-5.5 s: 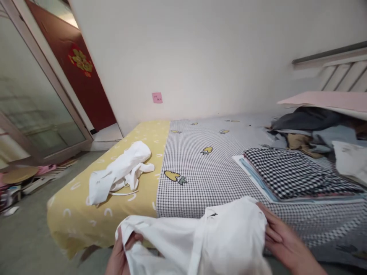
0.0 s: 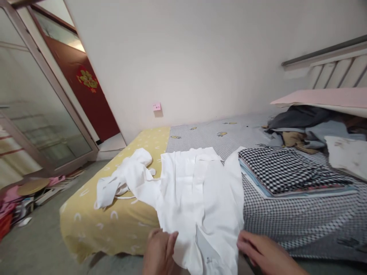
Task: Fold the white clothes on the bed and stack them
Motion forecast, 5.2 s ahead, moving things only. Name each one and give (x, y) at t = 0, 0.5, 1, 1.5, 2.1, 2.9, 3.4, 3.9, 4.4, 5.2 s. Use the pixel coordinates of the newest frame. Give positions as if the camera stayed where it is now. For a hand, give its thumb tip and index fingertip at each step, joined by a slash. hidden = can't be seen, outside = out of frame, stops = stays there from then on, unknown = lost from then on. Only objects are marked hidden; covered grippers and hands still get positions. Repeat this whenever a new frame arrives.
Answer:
white tie-neck blouse: (196, 202) (196, 190) (197, 195) (197, 192) (196, 194) (197, 196) (197, 193) (196, 200) (197, 196) (197, 195)
left hand: (177, 236)/(174, 252) (186, 194)/(184, 193) (181, 194)/(185, 191) (216, 212)/(212, 200) (207, 235)/(198, 222) (185, 224)/(183, 215) (196, 204)/(195, 195) (175, 229)/(180, 227) (199, 236)/(205, 222) (193, 206)/(196, 214)
right hand: (235, 245)/(239, 254) (199, 196)/(202, 196) (201, 199)/(202, 195) (202, 203)/(196, 210) (204, 201)/(198, 204) (203, 204)/(201, 212) (204, 204)/(200, 212) (206, 206)/(209, 220) (209, 233)/(212, 226) (198, 217)/(197, 208)

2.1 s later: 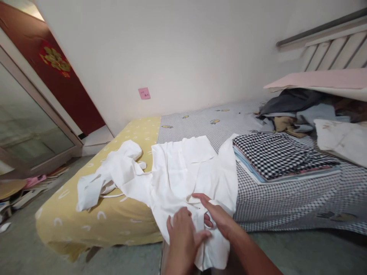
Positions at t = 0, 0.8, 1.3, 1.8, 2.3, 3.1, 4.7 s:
left hand: (202, 228)/(192, 215) (179, 220)/(176, 210) (190, 199)/(188, 189) (167, 230)/(173, 225) (194, 231)/(200, 216) (186, 202)/(190, 209) (171, 214)/(162, 213)
right hand: (198, 194)/(192, 196) (197, 198)/(195, 206) (198, 198)/(194, 205) (200, 201)/(204, 214) (205, 229)/(207, 220) (192, 211)/(191, 202) (205, 166)/(203, 163)

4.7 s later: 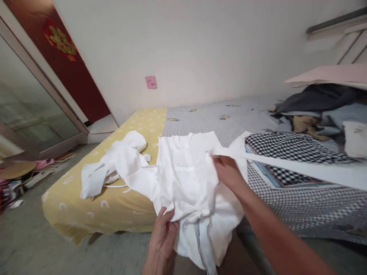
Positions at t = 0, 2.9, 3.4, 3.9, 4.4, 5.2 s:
white tie-neck blouse: (192, 189) (197, 189) (198, 186) (196, 186) (196, 184) (197, 182)
left hand: (177, 212)/(167, 210) (213, 234)/(214, 236) (208, 215)/(208, 208) (211, 211)/(211, 212) (202, 199)/(204, 206) (199, 191)/(196, 196)

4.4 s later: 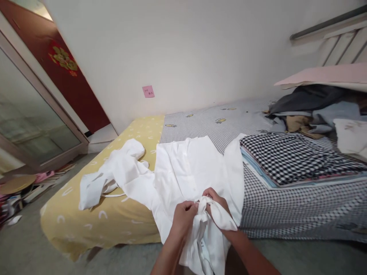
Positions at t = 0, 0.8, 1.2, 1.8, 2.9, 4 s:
white tie-neck blouse: (192, 188) (192, 186) (194, 188) (194, 186) (192, 189) (194, 197)
left hand: (198, 204)/(200, 210) (194, 195)/(192, 200) (173, 198)/(174, 199) (174, 204)/(174, 196) (172, 209)/(173, 200) (157, 218)/(160, 212)
right hand: (201, 203)/(204, 201) (199, 206)/(199, 199) (215, 210)/(212, 211) (221, 201)/(217, 200) (206, 217)/(205, 206) (234, 208)/(231, 204)

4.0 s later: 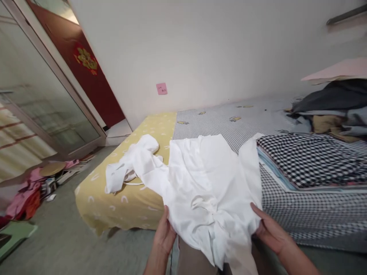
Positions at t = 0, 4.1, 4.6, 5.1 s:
white tie-neck blouse: (206, 191) hidden (201, 174) (201, 174)

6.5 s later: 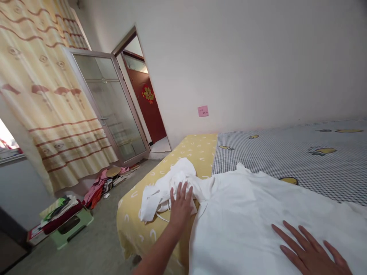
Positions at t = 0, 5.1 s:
white tie-neck blouse: (258, 225) outside
right hand: (284, 251)/(273, 229) (329, 172)/(322, 173)

